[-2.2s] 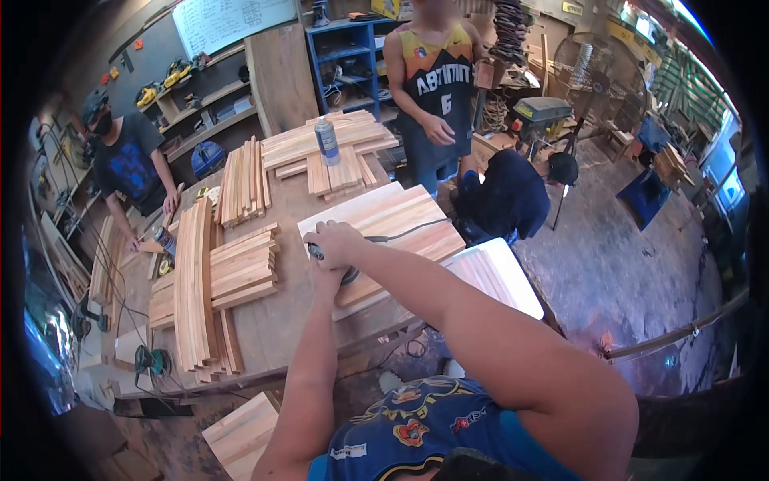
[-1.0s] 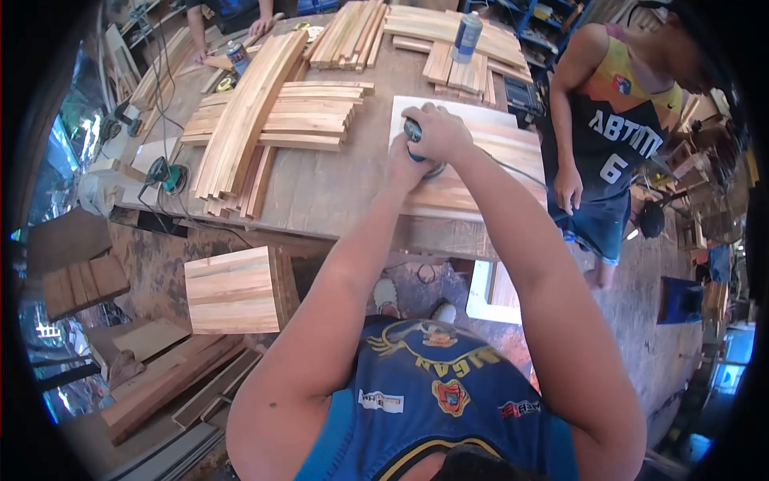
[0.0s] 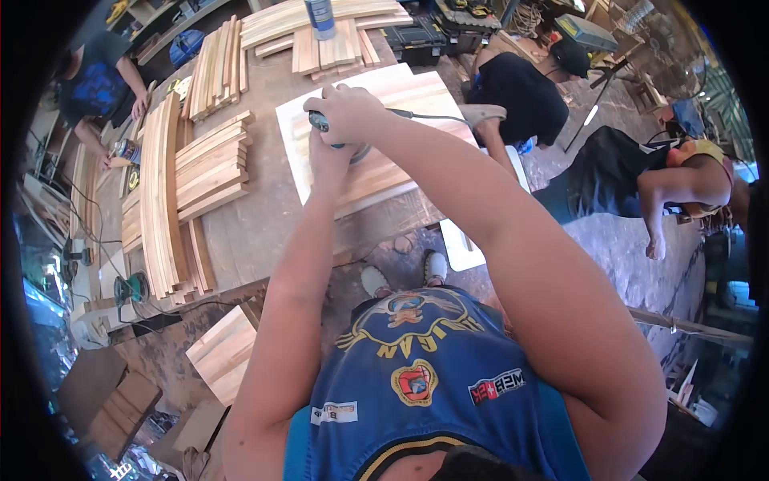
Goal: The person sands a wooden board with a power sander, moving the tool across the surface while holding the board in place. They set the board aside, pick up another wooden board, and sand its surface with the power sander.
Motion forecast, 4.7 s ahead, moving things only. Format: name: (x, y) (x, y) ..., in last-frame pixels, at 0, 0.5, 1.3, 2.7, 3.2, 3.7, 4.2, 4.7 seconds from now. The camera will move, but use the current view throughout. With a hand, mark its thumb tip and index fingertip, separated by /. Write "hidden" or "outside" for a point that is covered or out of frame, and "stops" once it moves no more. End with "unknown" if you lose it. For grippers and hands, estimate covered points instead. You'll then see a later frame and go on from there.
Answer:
teal orbital power sander: (340, 135) (384, 118) (444, 103) (381, 127) (324, 159) (309, 183) (321, 171) (370, 150)
left hand: (362, 138)/(329, 118) (403, 125)/(367, 103) (320, 147)/(301, 136) (305, 183)/(296, 165) (333, 184)/(295, 154) (334, 181)/(305, 155) (341, 170)/(308, 155) (390, 151)/(356, 133)
right hand: (328, 129)/(309, 111) (376, 118)/(359, 94) (437, 97)/(421, 67) (375, 119)/(356, 94) (312, 157)/(290, 136) (296, 184)/(274, 165) (310, 173)/(285, 154) (361, 149)/(337, 127)

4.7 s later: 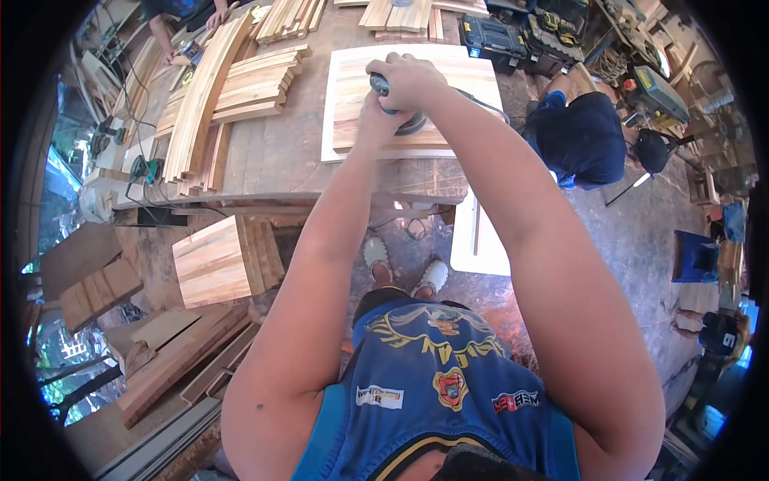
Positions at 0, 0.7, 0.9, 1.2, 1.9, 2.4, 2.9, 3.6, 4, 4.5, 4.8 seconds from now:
teal orbital power sander: (396, 103) (412, 103) (388, 106) (361, 105) (345, 104) (359, 105) (392, 102) (435, 103) (453, 105) (474, 109) (489, 112)
left hand: (416, 111)/(391, 87) (431, 116)/(410, 93) (408, 113)/(386, 97) (381, 111)/(358, 96) (365, 109)/(346, 93) (380, 111)/(361, 95) (412, 112)/(389, 94) (455, 114)/(434, 93) (471, 116)/(448, 96) (486, 117)/(465, 94) (410, 111)/(391, 88)
right hand: (386, 97)/(372, 72) (395, 101)/(392, 77) (363, 99)/(365, 76) (335, 99)/(337, 77) (321, 96)/(324, 73) (339, 96)/(340, 72) (371, 93)/(373, 69) (422, 92)/(422, 66) (442, 92)/(441, 66) (462, 95)/(463, 71) (481, 96)/(483, 73)

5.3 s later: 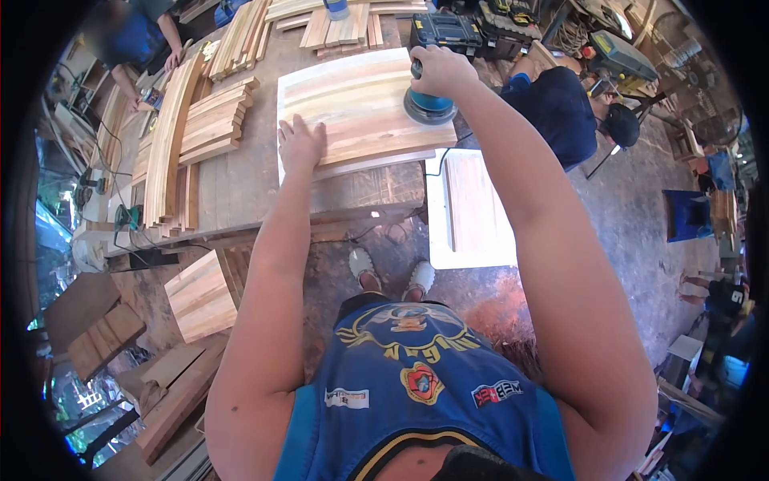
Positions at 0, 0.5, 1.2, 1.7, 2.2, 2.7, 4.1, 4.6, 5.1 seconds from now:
teal orbital power sander: (429, 97) (427, 106) (415, 59) (346, 64) (284, 82) (308, 76) (372, 70) (310, 89) (288, 99)
left hand: (321, 125)/(293, 114) (309, 107)/(285, 97) (321, 103)/(307, 86) (296, 101)/(284, 88) (294, 126)/(279, 108) (300, 128)/(292, 113) (326, 128)/(298, 114) (323, 124)/(290, 110) (308, 98)/(291, 84)
right hand: (417, 82)/(417, 58) (419, 93)/(421, 71) (408, 38)/(419, 23) (336, 48)/(345, 33) (271, 74)/(277, 55) (294, 64)/(298, 46) (358, 58)/(358, 35) (295, 80)/(293, 60) (269, 96)/(269, 78)

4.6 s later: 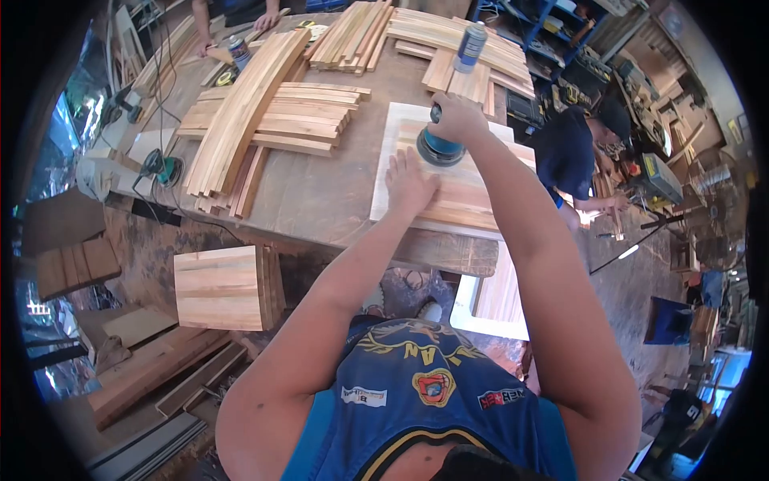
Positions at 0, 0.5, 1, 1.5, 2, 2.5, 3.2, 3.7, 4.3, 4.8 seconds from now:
teal orbital power sander: (441, 141) (417, 139) (447, 158) (503, 178) (531, 192) (510, 196) (403, 188) (421, 205) (503, 219) (534, 222)
left hand: (436, 177)/(407, 147) (437, 148)/(423, 125) (465, 169)/(445, 144) (517, 192)/(501, 169) (489, 203)/(475, 169) (481, 217)/(476, 172) (421, 191)/(400, 164) (439, 213)/(413, 182) (516, 227)/(496, 199) (545, 231)/(527, 200)
right hand: (432, 125)/(434, 102) (403, 128)/(407, 108) (435, 149)/(437, 125) (495, 171)/(496, 145) (526, 180)/(526, 156) (504, 185)/(505, 161) (389, 182)/(388, 153) (410, 202)/(406, 174) (498, 217)/(498, 187) (532, 215)/(531, 189)

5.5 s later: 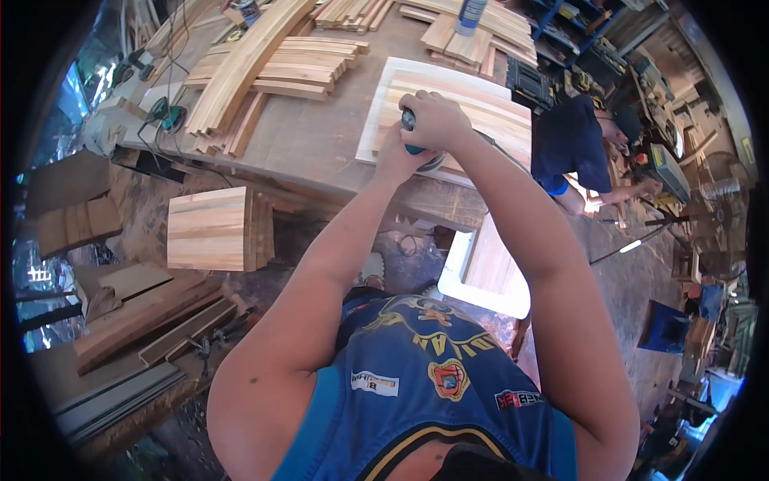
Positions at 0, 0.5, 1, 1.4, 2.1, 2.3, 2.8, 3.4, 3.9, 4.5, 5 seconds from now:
teal orbital power sander: (421, 142) (399, 133) (465, 150) (507, 166) (532, 169) (525, 162) (444, 145) (389, 115) (433, 126) (502, 148) (527, 153)
left hand: (437, 150)/(414, 123) (416, 143)/(391, 118) (479, 165)/(455, 132) (516, 183)/(502, 147) (429, 135)/(411, 109) (409, 124)/(388, 104) (372, 133)/(368, 118) (410, 126)/(393, 98) (451, 136)/(432, 109) (441, 131)/(430, 109) (438, 129)/(426, 106)
right hand: (407, 131)/(405, 108) (385, 124)/(381, 99) (454, 142)/(456, 116) (502, 158)/(505, 132) (530, 156)/(534, 134) (524, 152)/(527, 131) (438, 137)/(437, 112) (376, 104)/(374, 82) (424, 114)/(423, 90) (497, 136)/(501, 113) (527, 140)/(530, 118)

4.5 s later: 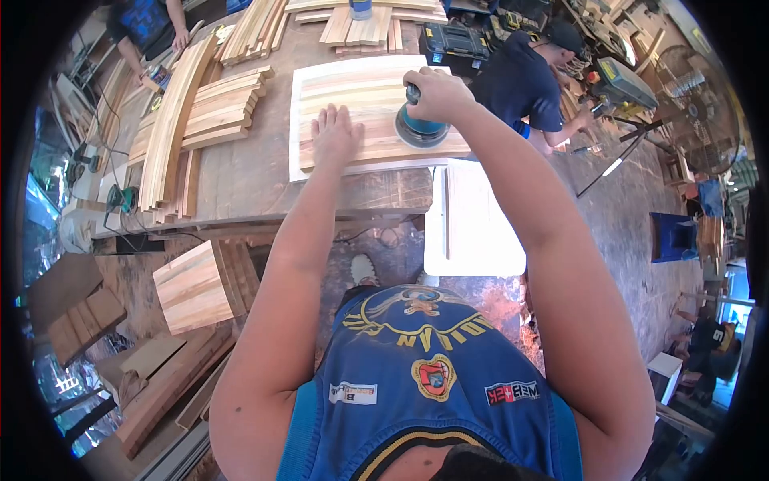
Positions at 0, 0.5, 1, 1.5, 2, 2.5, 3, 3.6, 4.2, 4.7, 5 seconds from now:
teal orbital power sander: (421, 119) (451, 114) (415, 108) (342, 114) (303, 108) (331, 109) (399, 104) (453, 98) (389, 90) (315, 101) (302, 96)
left hand: (360, 124)/(343, 106) (357, 123)/(339, 105) (373, 141)/(350, 107) (363, 127)/(330, 98) (326, 112)/(305, 101) (353, 116)/(329, 95) (410, 119)/(384, 93) (360, 119)/(340, 101) (353, 117)/(346, 117) (357, 123)/(352, 131) (358, 125)/(355, 132)
right hand: (410, 109)/(408, 84) (445, 100)/(442, 77) (404, 98)/(401, 75) (323, 106)/(319, 85) (285, 103)/(285, 85) (311, 101)/(311, 80) (385, 93)/(381, 72) (443, 85)/(439, 62) (377, 79)/(372, 58) (302, 93)/(297, 74) (288, 86)/(285, 67)

